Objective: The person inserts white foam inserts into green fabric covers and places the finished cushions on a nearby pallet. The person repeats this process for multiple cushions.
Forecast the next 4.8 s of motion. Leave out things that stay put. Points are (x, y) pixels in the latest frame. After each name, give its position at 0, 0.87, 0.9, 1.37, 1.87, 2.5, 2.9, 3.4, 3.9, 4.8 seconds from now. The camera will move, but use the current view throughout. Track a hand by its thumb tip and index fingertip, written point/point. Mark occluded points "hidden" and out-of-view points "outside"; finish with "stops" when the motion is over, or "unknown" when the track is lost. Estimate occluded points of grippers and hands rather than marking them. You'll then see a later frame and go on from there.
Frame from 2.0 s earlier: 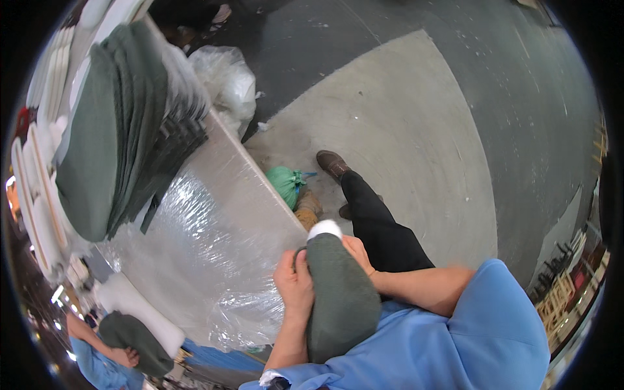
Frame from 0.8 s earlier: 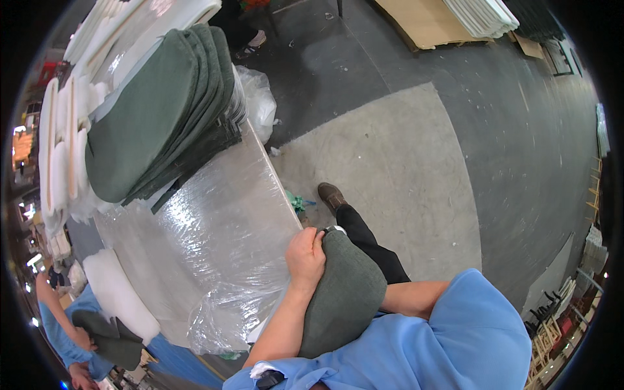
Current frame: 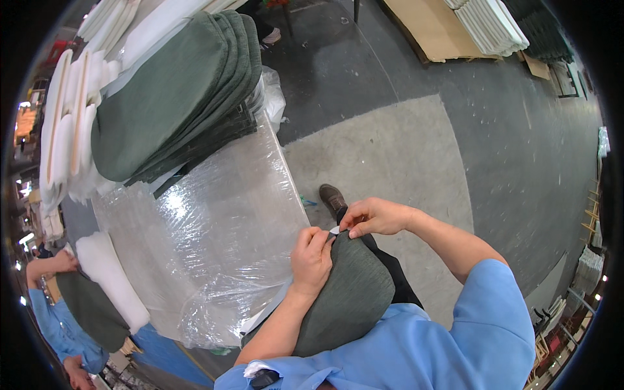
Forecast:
green fabric-covered foam cushion: (343, 297) (352, 295) (352, 294) (346, 297) (340, 301) (334, 294) (332, 292) (320, 294) (303, 304) (295, 319)
left hand: (332, 239)/(328, 236) (346, 225)/(341, 227) (347, 225)/(341, 227) (343, 228)/(335, 229) (366, 227)/(367, 224) (339, 217)/(345, 207) (347, 246)/(342, 213) (308, 260)/(309, 232) (236, 327)/(237, 325) (245, 336)/(256, 323)
right hand: (349, 236)/(344, 232) (345, 230)/(345, 233) (343, 232)/(343, 234) (348, 229)/(346, 234) (347, 236)/(336, 245) (375, 214)/(352, 218) (364, 201)/(338, 204) (367, 207)/(340, 207) (388, 229)/(339, 225) (347, 302)/(308, 271)

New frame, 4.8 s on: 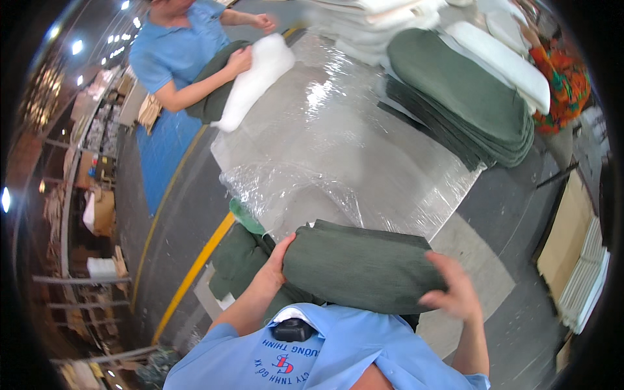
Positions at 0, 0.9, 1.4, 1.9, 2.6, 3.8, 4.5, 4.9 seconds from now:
green fabric-covered foam cushion: (361, 269) (346, 206) (346, 270) (354, 281) (356, 280) (366, 301) (373, 322) (377, 318)
left hand: (294, 232)/(310, 237) (346, 160)/(364, 172) (348, 243)/(353, 256) (399, 247)/(394, 238) (405, 282)/(402, 269) (413, 284)/(406, 282) (416, 293)/(407, 292) (411, 287)/(403, 286)
right hand: (421, 296)/(430, 257) (358, 265)/(373, 227) (388, 276)/(389, 265) (381, 281)/(386, 276) (400, 276)/(392, 271) (407, 288)/(399, 282) (391, 294)/(390, 291) (399, 288)/(397, 290)

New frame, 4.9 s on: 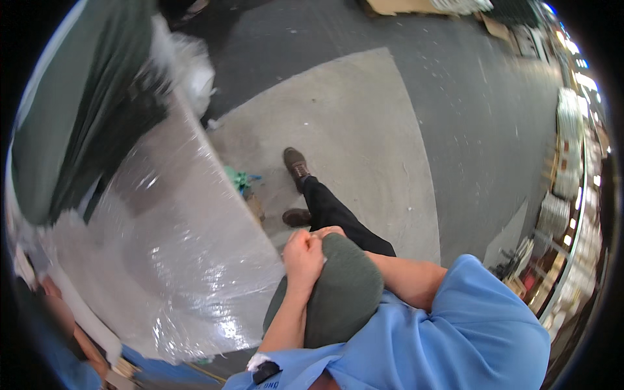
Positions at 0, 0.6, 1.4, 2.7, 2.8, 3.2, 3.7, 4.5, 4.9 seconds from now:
green fabric-covered foam cushion: (336, 291) (313, 294) (275, 309) (291, 301) (288, 301) (282, 310) (191, 377) (287, 314) (287, 301)
left hand: (314, 236)/(310, 245) (302, 234)/(299, 247) (242, 305)/(239, 308) (254, 319)/(259, 322) (254, 320)/(257, 323) (280, 343)/(288, 327) (268, 353)/(254, 334) (263, 308)/(257, 302) (249, 317)/(248, 316)
right hand: (312, 240)/(313, 245) (349, 212)/(332, 217) (214, 251)/(234, 264) (236, 271)/(238, 256) (235, 270)/(236, 256) (257, 254)/(260, 245) (238, 389)/(191, 359) (280, 340)/(256, 327) (242, 287)/(240, 277)

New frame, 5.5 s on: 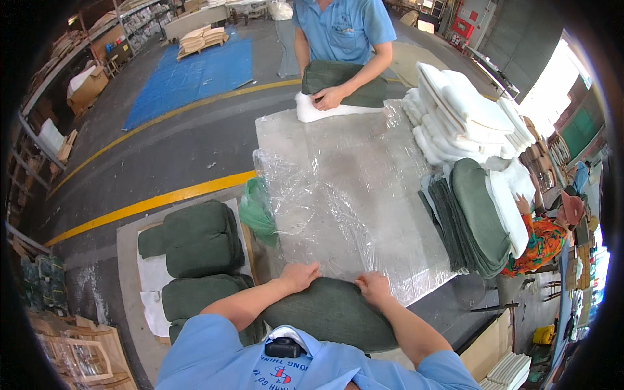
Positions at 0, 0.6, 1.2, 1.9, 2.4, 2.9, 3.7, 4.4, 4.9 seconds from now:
green fabric-covered foam cushion: (331, 312) (336, 319) (332, 331) (329, 329) (366, 284) (358, 288) (366, 289) (365, 296) (369, 295)
left hand: (320, 275)/(314, 271) (285, 300)/(271, 295) (274, 298)/(262, 302) (274, 267)/(271, 282) (336, 172)/(353, 185) (362, 182)/(381, 196) (369, 186)/(375, 193) (422, 220)/(412, 227) (344, 251)/(355, 258)
right hand: (356, 283)/(360, 278) (395, 319)/(391, 323) (394, 315)/(393, 329) (395, 312)/(389, 318) (347, 352)/(387, 328) (392, 271)/(392, 249) (375, 221)/(370, 213) (374, 235)/(372, 237) (393, 241)/(388, 243)

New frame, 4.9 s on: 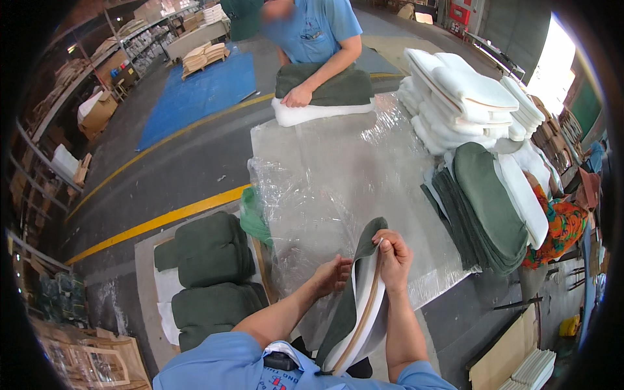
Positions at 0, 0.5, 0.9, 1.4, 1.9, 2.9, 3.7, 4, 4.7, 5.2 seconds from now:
green fabric-covered foam cushion: (357, 300) (358, 292) (361, 279) (365, 260) (361, 244) (361, 240) (354, 264) (336, 261) (330, 289) (351, 256)
left hand: (341, 253)/(355, 260) (352, 253)/(366, 262) (354, 237)/(361, 252) (357, 192)/(368, 207) (366, 180)/(366, 203) (347, 157)/(362, 174) (364, 175)/(359, 190) (291, 184)/(295, 197) (279, 327)/(269, 288) (330, 339)/(317, 303)
right hand: (381, 240)/(377, 242) (377, 229)/(374, 233) (386, 223)/(386, 225) (387, 214)/(385, 220) (375, 207)/(374, 213) (361, 205)/(362, 207) (357, 218)/(359, 205) (386, 313)/(389, 295) (424, 253)/(411, 253) (407, 165)/(398, 177)

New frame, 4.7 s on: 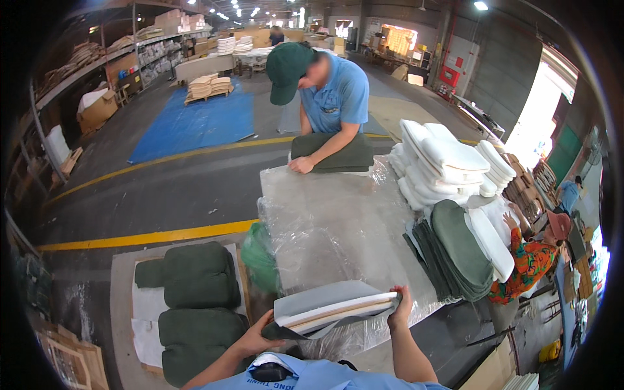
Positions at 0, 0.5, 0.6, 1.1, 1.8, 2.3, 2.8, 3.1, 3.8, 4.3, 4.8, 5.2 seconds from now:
green fabric-covered foam cushion: (331, 311) (352, 283) (350, 287) (354, 289) (362, 294) (365, 293) (368, 290) (369, 290) (366, 289) (362, 287) (359, 300) (346, 281)
left hand: (285, 343)/(276, 309) (333, 352)/(318, 324) (340, 348)/(328, 319) (351, 339)/(336, 301) (386, 243)/(389, 233) (389, 240)/(391, 238) (392, 239)/(395, 240) (389, 234)/(393, 238) (377, 242)/(381, 249) (374, 239)/(377, 245) (314, 310)/(308, 307) (280, 270)/(282, 265)
right hand: (408, 284)/(396, 286) (398, 216)/(390, 225) (380, 223)/(374, 230) (385, 233)/(381, 231) (393, 237)/(391, 245) (386, 246)/(390, 257) (387, 244)/(392, 254) (381, 249)/(387, 255) (377, 257)/(384, 263) (376, 229)/(371, 229) (408, 271)/(405, 268) (415, 257)/(401, 260)

